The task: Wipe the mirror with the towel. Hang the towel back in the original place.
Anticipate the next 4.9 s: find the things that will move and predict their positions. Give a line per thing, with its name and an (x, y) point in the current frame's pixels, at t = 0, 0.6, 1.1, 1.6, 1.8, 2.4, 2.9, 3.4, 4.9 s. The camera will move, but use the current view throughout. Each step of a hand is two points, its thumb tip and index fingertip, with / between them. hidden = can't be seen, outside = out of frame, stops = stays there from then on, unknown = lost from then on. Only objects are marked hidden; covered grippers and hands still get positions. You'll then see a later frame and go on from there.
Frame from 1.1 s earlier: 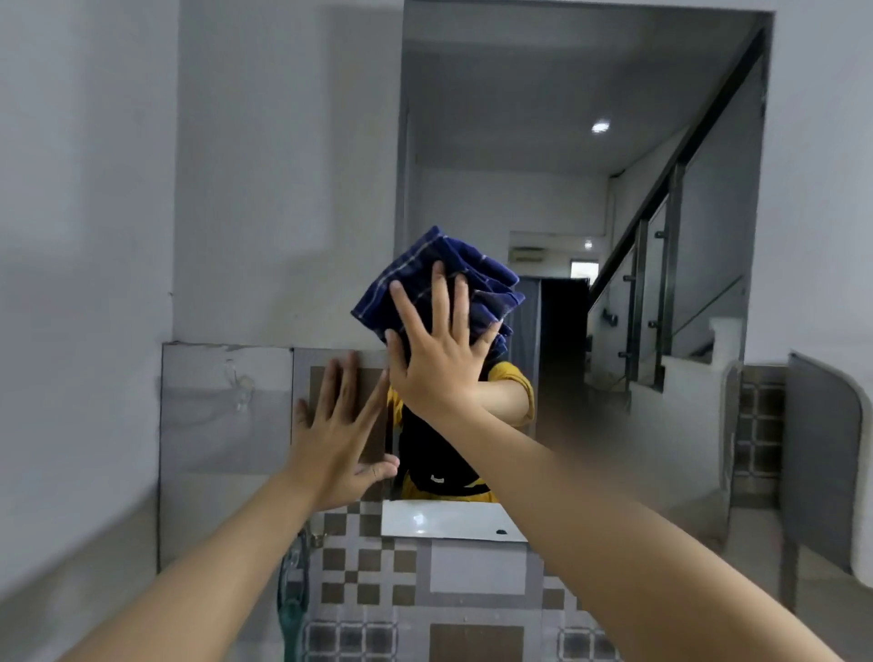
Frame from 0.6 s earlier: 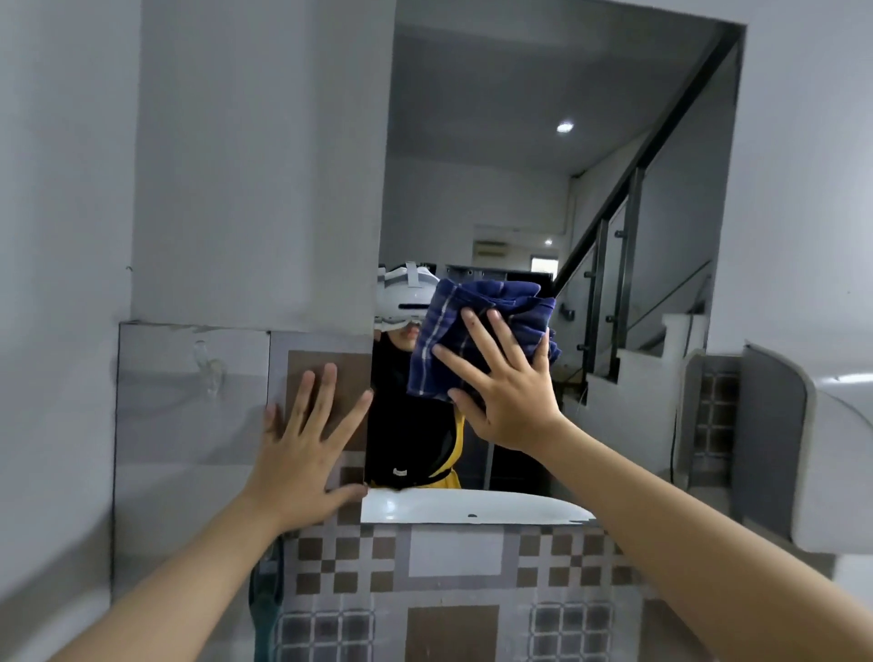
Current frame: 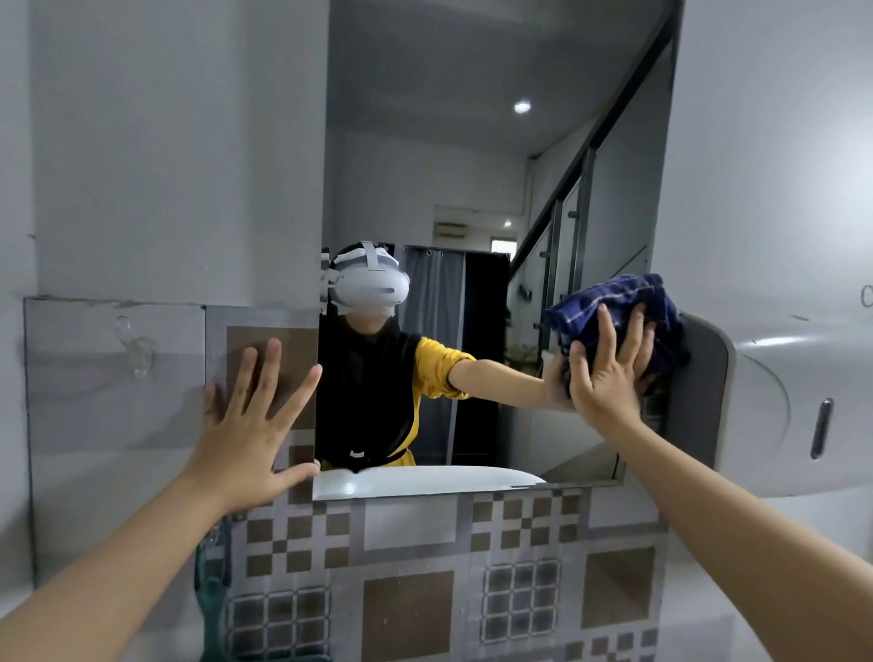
blue plaid towel: (617, 332) (511, 383) (385, 365) (502, 382) (574, 391) (578, 458) (409, 466) (269, 494) (117, 387)
left hand: (322, 473)/(310, 367) (323, 473)/(311, 365) (323, 482)/(304, 399) (324, 488)/(306, 403) (324, 486)/(306, 402) (324, 486)/(305, 404) (309, 477)/(309, 404) (225, 472)/(243, 436) (61, 344)/(101, 316)
right hand: (579, 344)/(602, 307) (458, 362)/(501, 343) (329, 393)/(342, 345) (465, 430)/(467, 386) (536, 433)/(545, 388) (531, 446)/(570, 425) (356, 467)/(394, 435) (248, 485)/(262, 441) (131, 336)/(143, 307)

